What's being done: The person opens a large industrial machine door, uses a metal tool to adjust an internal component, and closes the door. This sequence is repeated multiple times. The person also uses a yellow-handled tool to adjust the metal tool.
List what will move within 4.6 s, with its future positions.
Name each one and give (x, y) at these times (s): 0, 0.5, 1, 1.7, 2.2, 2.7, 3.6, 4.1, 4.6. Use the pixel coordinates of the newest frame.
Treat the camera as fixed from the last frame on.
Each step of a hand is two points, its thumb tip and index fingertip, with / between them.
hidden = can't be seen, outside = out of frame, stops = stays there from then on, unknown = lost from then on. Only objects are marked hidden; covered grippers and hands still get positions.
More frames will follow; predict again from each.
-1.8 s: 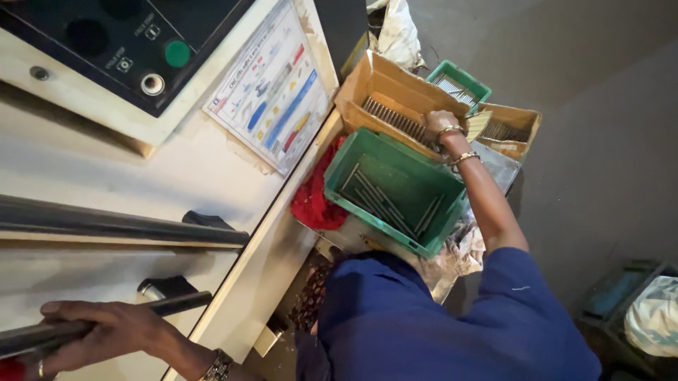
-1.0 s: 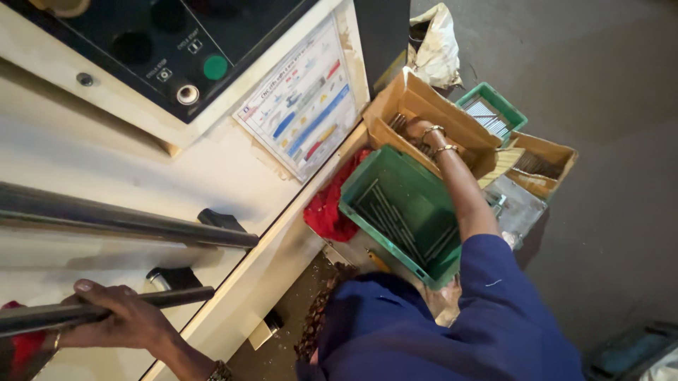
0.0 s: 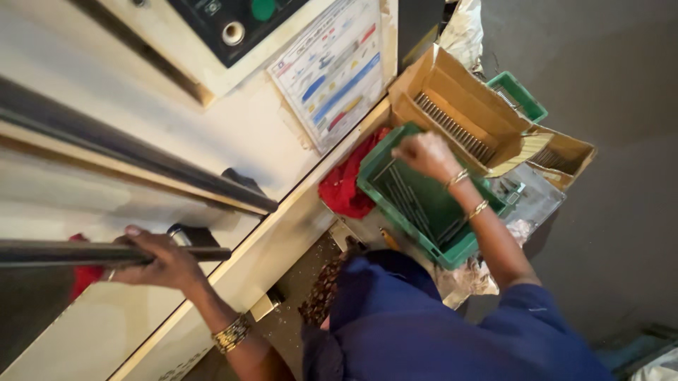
cream sliding machine door with window: (90, 265) (37, 256) (29, 227) (52, 231) (44, 241) (47, 235) (0, 241) (1, 236) (24, 239)
small red rag: (85, 277) (152, 230) (157, 221) (159, 223) (166, 212) (169, 200) (150, 146) (171, 148) (175, 149)
hollow steel tube: hidden hidden hidden (402, 132) (389, 159) (375, 194) (377, 230) (373, 239) (382, 244)
left hand: (131, 228)/(92, 246) (194, 201)/(178, 209) (199, 194)/(169, 193) (205, 196)/(187, 202) (214, 189)/(187, 194) (220, 183)/(190, 186) (169, 157)/(169, 145) (178, 151)/(189, 150) (180, 149)/(192, 148)
right hand: (396, 153)/(410, 147) (411, 176)/(413, 175) (414, 162)/(412, 156) (427, 115)/(417, 114) (408, 143)/(393, 142) (379, 196)/(381, 177) (364, 239)/(364, 221) (369, 248)/(364, 236) (395, 256)/(382, 236)

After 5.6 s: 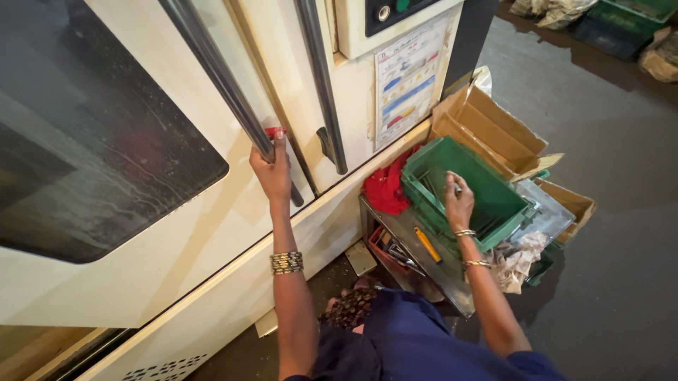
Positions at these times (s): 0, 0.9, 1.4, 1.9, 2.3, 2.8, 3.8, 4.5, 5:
cream sliding machine door with window: (143, 164) (139, 162) (140, 161) (146, 169) (169, 182) (182, 188) (160, 178) (149, 165) (156, 189)
small red rag: (273, 132) (257, 144) (256, 143) (258, 143) (257, 143) (255, 145) (256, 145) (227, 162) (202, 179)
hollow steel tube: (454, 185) (439, 186) (442, 186) (443, 179) (421, 235) (438, 246) (430, 235) (424, 216) (424, 216)
left hand: (279, 133)/(282, 137) (259, 142)/(264, 145) (258, 140)/(263, 145) (260, 142)/(265, 147) (260, 142)/(264, 146) (259, 142)/(265, 147) (259, 141)/(264, 148) (250, 147)/(250, 152) (224, 162)/(224, 169)
right hand: (448, 172)/(447, 168) (430, 172)/(437, 177) (432, 171)/(438, 177) (434, 180)/(438, 172) (414, 240)/(415, 230) (436, 257)/(432, 244) (431, 239)/(430, 230) (453, 187)/(462, 197) (448, 179)/(453, 192)

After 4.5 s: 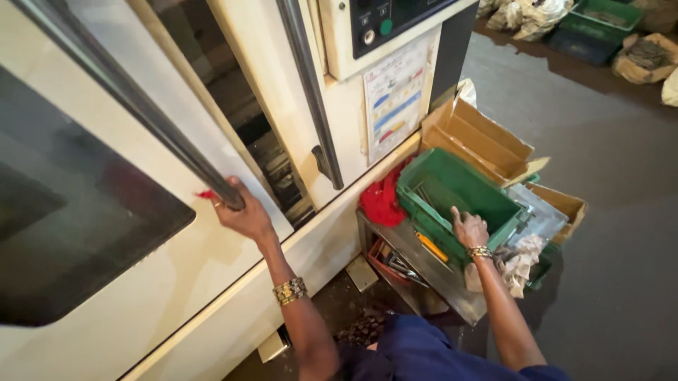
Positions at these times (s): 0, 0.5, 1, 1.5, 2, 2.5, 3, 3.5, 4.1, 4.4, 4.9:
cream sliding machine door with window: (122, 206) (132, 231) (116, 252) (87, 291) (60, 311) (56, 311) (45, 310) (49, 302) (57, 296) (57, 297) (61, 308)
small red rag: (209, 196) (183, 215) (160, 182) (113, 221) (122, 258) (123, 275) (129, 274) (142, 261) (146, 261) (143, 264) (129, 276)
shiny steel tube: hidden hidden hidden hidden hidden (175, 149) (175, 148) (180, 144) (186, 138) stops
left hand: (234, 178)/(234, 183) (206, 195)/(207, 202) (170, 176)/(167, 177) (144, 202)/(146, 204) (127, 252)/(133, 255) (128, 270)/(131, 271) (135, 268)/(139, 269) (150, 256)/(150, 257) (153, 256)/(152, 257) (150, 259)/(147, 260) (136, 270)/(136, 272)
right hand: (449, 203)/(459, 212) (443, 194)/(449, 207) (442, 170)/(448, 183) (415, 191)/(413, 195) (246, 180)/(240, 180) (176, 144)/(173, 148) (158, 141)/(162, 145) (168, 132)/(167, 135) (172, 128)/(173, 131) stops

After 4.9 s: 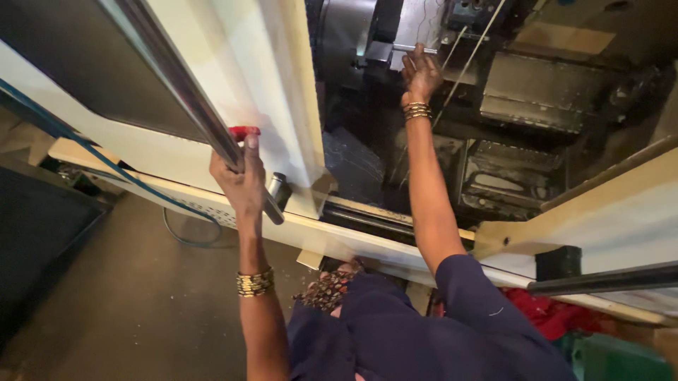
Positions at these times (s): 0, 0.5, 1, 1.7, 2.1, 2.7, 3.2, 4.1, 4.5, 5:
cream sliding machine door with window: (175, 106) (160, 112) (136, 100) (162, 78) (233, 113) (241, 135) (292, 125) (393, 120) (384, 117) (380, 131)
small red rag: (244, 132) (221, 130) (204, 131) (245, 135) (222, 124) (225, 116) (300, 132) (477, 166) (471, 167) (463, 175)
left hand: (252, 134)/(253, 134) (229, 129)/(232, 133) (213, 129)/(216, 134) (250, 142)/(254, 137) (230, 124)/(238, 134) (224, 105)/(223, 117) (300, 126)/(301, 137) (489, 169)/(480, 171) (479, 170)/(471, 174) (472, 185)/(468, 177)
right hand: (420, 26)/(415, 31) (416, 25)/(413, 29) (419, 29)/(415, 35) (407, 103)/(421, 90) (562, 279)/(566, 278) outside outside (471, 328)/(490, 330) (468, 339)/(483, 346) (496, 357)/(500, 349)

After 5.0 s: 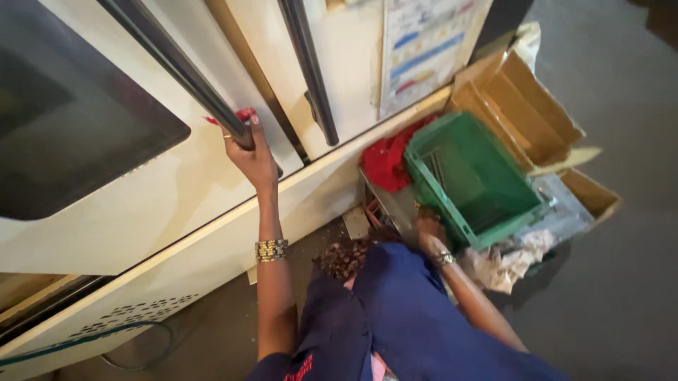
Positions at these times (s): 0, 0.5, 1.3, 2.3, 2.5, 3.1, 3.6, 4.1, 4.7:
cream sliding machine door with window: (132, 138) (143, 157) (131, 146) (140, 149) (139, 147) (134, 140) (132, 140) (127, 132) (119, 123)
small red rag: (242, 115) (235, 124) (249, 110) (252, 112) (252, 113) (252, 114) (252, 113) (251, 114) (249, 80)
hollow steel tube: hidden hidden (430, 228) (423, 197) (421, 197) (411, 215) (414, 212) (408, 210) (454, 181)
left hand: (254, 116)/(249, 114) (283, 127)/(259, 119) (291, 114)/(279, 106) (296, 119)/(277, 112) (296, 120)/(277, 112) (297, 119)/(278, 111) (299, 117)/(281, 111) (295, 119)/(274, 111) (275, 91)/(264, 95)
right hand: (418, 215)/(417, 207) (430, 216)/(431, 197) (434, 220)/(434, 220) (442, 192)/(428, 182) (442, 190)/(427, 183) (416, 214)/(420, 195) (425, 207)/(422, 193) (403, 211)/(403, 201) (440, 173)/(446, 179)

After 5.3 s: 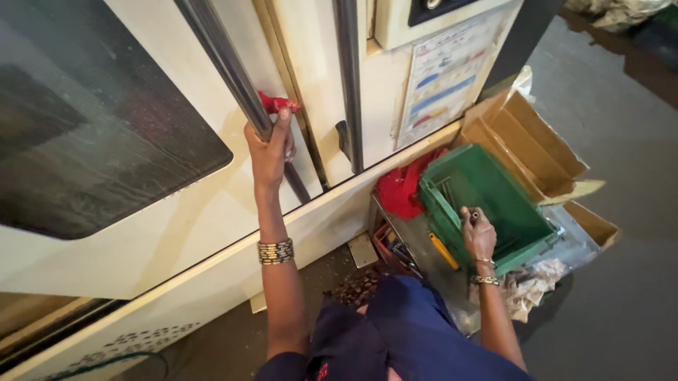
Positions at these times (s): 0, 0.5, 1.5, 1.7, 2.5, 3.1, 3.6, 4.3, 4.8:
cream sliding machine door with window: (159, 153) (137, 156) (118, 154) (119, 157) (115, 152) (117, 159) (117, 159) (115, 155) (120, 158)
small red rag: (279, 104) (291, 116) (319, 106) (318, 104) (311, 101) (309, 99) (311, 99) stops
hollow steel tube: (474, 217) (477, 219) (488, 209) stops
left hand: (286, 110)/(289, 121) (295, 135)/(305, 127) (321, 118)/(328, 117) (319, 116)/(327, 114) (314, 110)/(318, 115) (313, 104)/(321, 107) (315, 103)/(321, 108) (316, 105)/(319, 114) (318, 109)/(325, 113)
right hand: (462, 204)/(466, 209) (464, 205)/(470, 214) (473, 191)/(478, 204) (473, 189)/(480, 203) (470, 186)/(477, 199) (469, 185)/(475, 197) (470, 184)/(478, 198) stops

